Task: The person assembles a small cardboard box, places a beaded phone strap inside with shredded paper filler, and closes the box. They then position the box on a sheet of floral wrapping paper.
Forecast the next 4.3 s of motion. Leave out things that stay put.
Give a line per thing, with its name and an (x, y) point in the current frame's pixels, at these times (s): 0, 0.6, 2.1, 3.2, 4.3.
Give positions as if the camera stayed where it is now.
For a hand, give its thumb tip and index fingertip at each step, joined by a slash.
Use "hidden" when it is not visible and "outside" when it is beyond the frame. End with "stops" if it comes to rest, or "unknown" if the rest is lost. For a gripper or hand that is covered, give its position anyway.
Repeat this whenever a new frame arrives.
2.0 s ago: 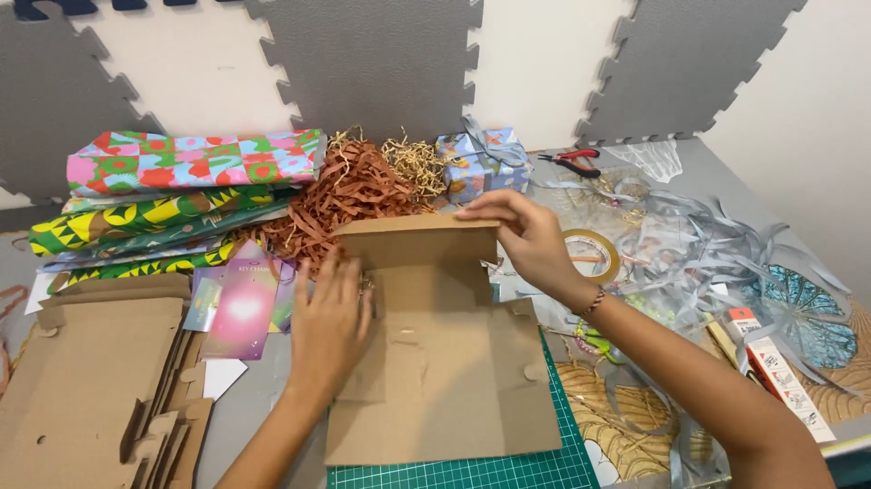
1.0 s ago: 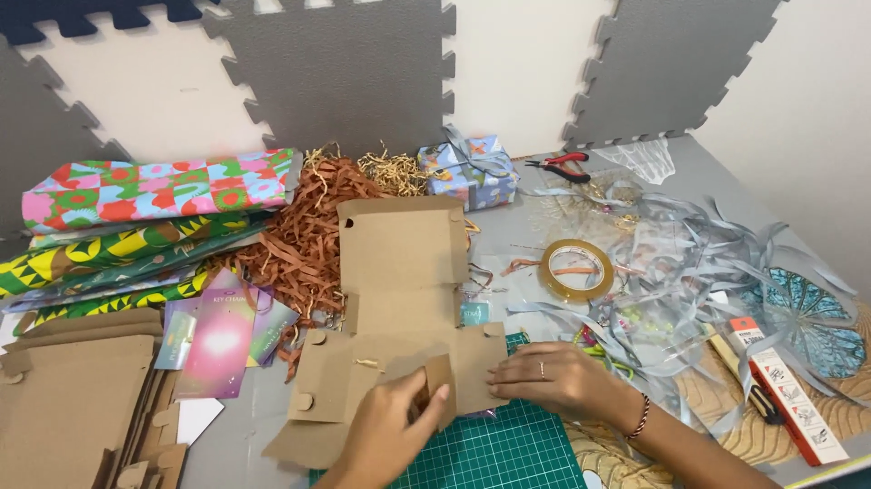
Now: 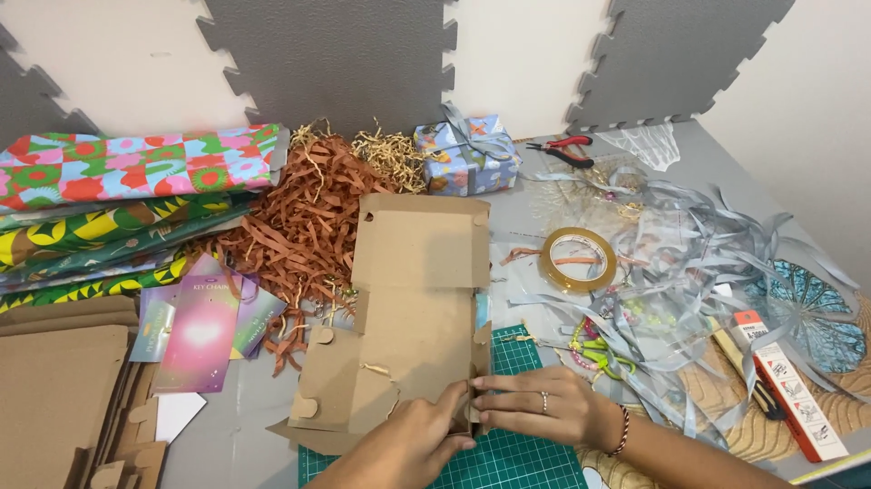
small brown cardboard box: (406, 326) (406, 336) (421, 358) (421, 362) (411, 366)
left hand: (470, 443)/(474, 399) (503, 459)/(477, 384) (463, 464)/(458, 451) (463, 397)/(451, 431) (459, 401)/(457, 398)
right hand: (492, 419)/(479, 413) (510, 328)/(497, 321) (514, 357)/(493, 365) (495, 411)/(485, 405) (489, 406)/(478, 421)

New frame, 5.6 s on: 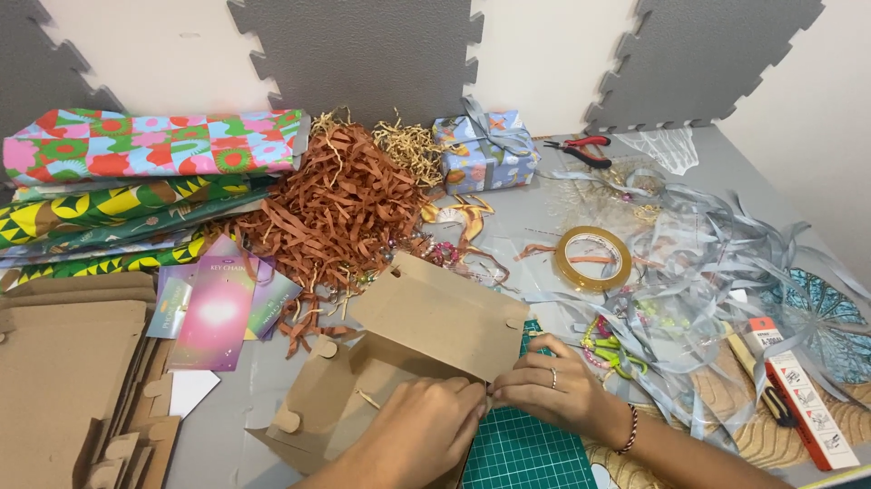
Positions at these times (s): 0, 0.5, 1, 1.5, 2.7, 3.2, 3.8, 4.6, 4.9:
small brown cardboard box: (406, 367) (426, 382) (390, 345) (388, 365) (372, 396) (375, 402) (374, 413) (368, 416) (368, 417)
left hand: (482, 407)/(471, 412) (401, 331)/(393, 333) (341, 299)/(323, 228) (332, 429)/(331, 405) (396, 480)/(425, 466) outside/(434, 471) (519, 473)/(470, 455) (485, 470)/(483, 461) (488, 469)/(491, 452)
right hand: (499, 401)/(495, 393) (507, 391)/(512, 388) (474, 334)/(476, 341) (463, 301)/(449, 296) outside (488, 483)/(501, 478) outside outside/(492, 476) (505, 470)/(494, 466)

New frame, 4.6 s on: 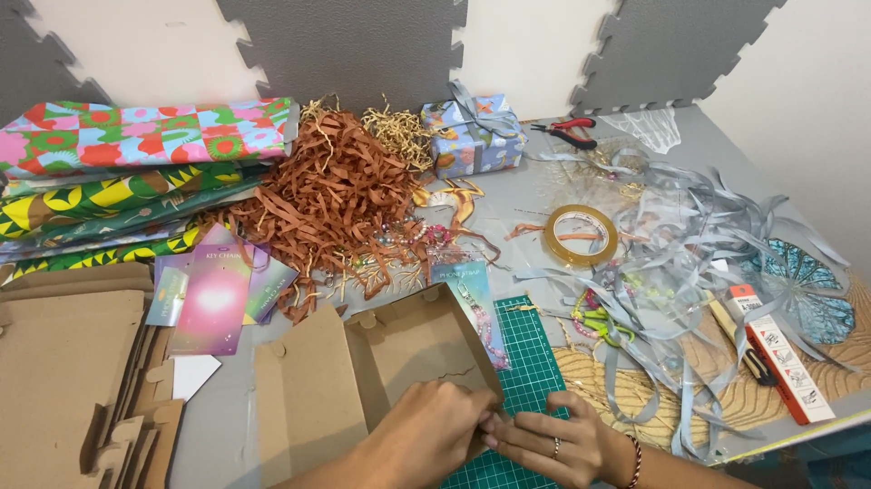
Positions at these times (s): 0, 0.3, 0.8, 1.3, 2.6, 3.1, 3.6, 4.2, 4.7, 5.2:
small brown cardboard box: (370, 387) (371, 389) (369, 388) (379, 391) (381, 399) (383, 397) (390, 391) stops
left hand: (484, 434)/(482, 426) (487, 432)/(490, 418) (485, 430)/(490, 412) (480, 408)/(483, 407) (489, 401)/(497, 397) (492, 388)/(498, 382) (493, 392)/(513, 375) (492, 397)/(511, 369) (493, 394)/(517, 371) (490, 398)/(509, 377)
right hand: (510, 449)/(492, 436) (504, 431)/(493, 428) (506, 423)/(493, 416) (513, 422)/(502, 419) (517, 417)/(514, 413) (524, 401)/(515, 398) (518, 395)/(514, 393) (514, 403)/(505, 389) (515, 398)/(522, 396) (521, 392)/(517, 390)

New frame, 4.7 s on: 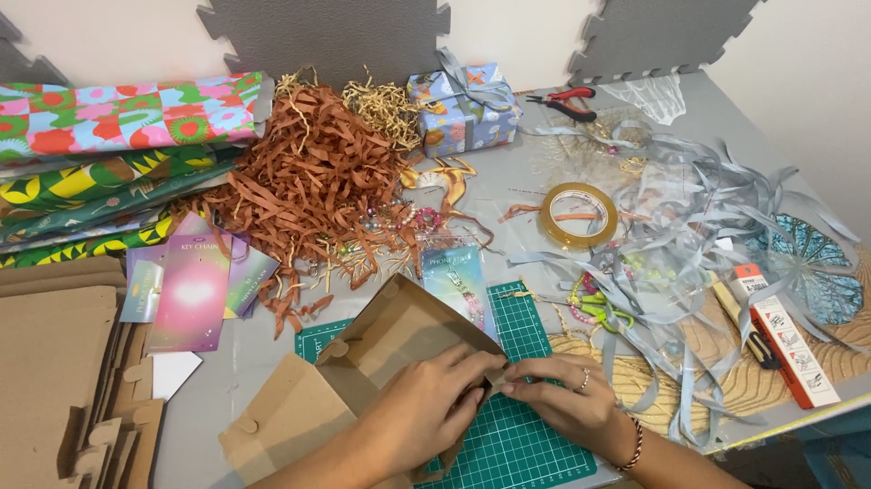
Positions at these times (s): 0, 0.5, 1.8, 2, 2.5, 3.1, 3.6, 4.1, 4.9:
small brown cardboard box: (367, 387) (367, 388) (379, 403) (376, 403) (379, 386) (397, 384) (401, 383) (408, 389) (404, 401)
left hand: (481, 389)/(507, 364) (478, 393)/(499, 370) (473, 401)/(494, 372) (485, 404)/(479, 348) (456, 467)/(429, 449) (462, 410)/(439, 425) (474, 411)/(455, 430) (486, 452)/(461, 441) (346, 395)/(317, 347)
right hand: (505, 393)/(511, 390) (511, 386)/(507, 384) (509, 384)/(503, 365) (504, 385)/(499, 374) (498, 398)/(481, 393) (494, 442)/(483, 440) (492, 438)/(487, 440) (501, 447)/(487, 440) (494, 446)/(477, 448)

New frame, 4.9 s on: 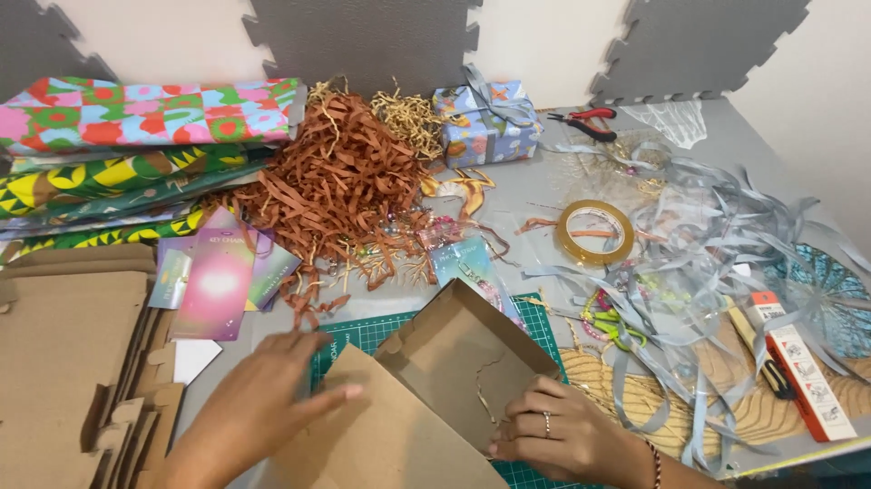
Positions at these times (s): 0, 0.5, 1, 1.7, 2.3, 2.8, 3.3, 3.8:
small brown cardboard box: (415, 401) (391, 374) (411, 330) (446, 311) (450, 314) (452, 317) (461, 319) (467, 318)
left hand: (359, 391)/(332, 343) (296, 319)/(291, 299) (356, 222)/(418, 150) (387, 211)/(409, 173) (384, 206)/(408, 215) (430, 238)/(420, 188) (443, 241)/(435, 206) (449, 235)/(437, 208)
right hand: (503, 451)/(486, 452) (455, 429)/(454, 419) (461, 286)/(462, 278) (440, 210)/(434, 192) (454, 203)/(446, 194) (444, 204)/(446, 203) (451, 206)/(444, 212) (455, 201)/(446, 206)

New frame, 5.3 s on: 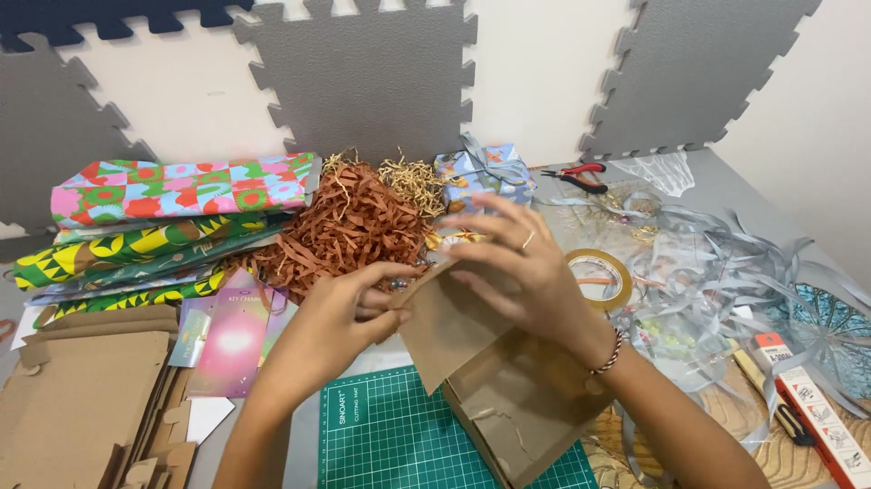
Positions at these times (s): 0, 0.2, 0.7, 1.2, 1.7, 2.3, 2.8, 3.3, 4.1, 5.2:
small brown cardboard box: (497, 364) (513, 365) (516, 361) (521, 358) (525, 358) (526, 357) (528, 358) (532, 360) (500, 354) (426, 411)
left hand: (407, 322)/(419, 272) (424, 321)/(428, 299) (425, 319)/(431, 316) (437, 299)/(434, 296) (447, 299)/(440, 296) (441, 296)/(435, 292) (439, 288)/(443, 286) (449, 286)/(440, 300) (404, 286)/(389, 292) (318, 378)/(317, 377)
right hand: (451, 272)/(442, 254) (449, 306)/(438, 314) (473, 299)/(464, 322) (462, 294)/(465, 302) (464, 290)/(459, 296) (459, 296)/(451, 293) (451, 297)/(450, 287) (447, 307)/(442, 305) (479, 287)/(479, 289) (432, 227)/(418, 185)

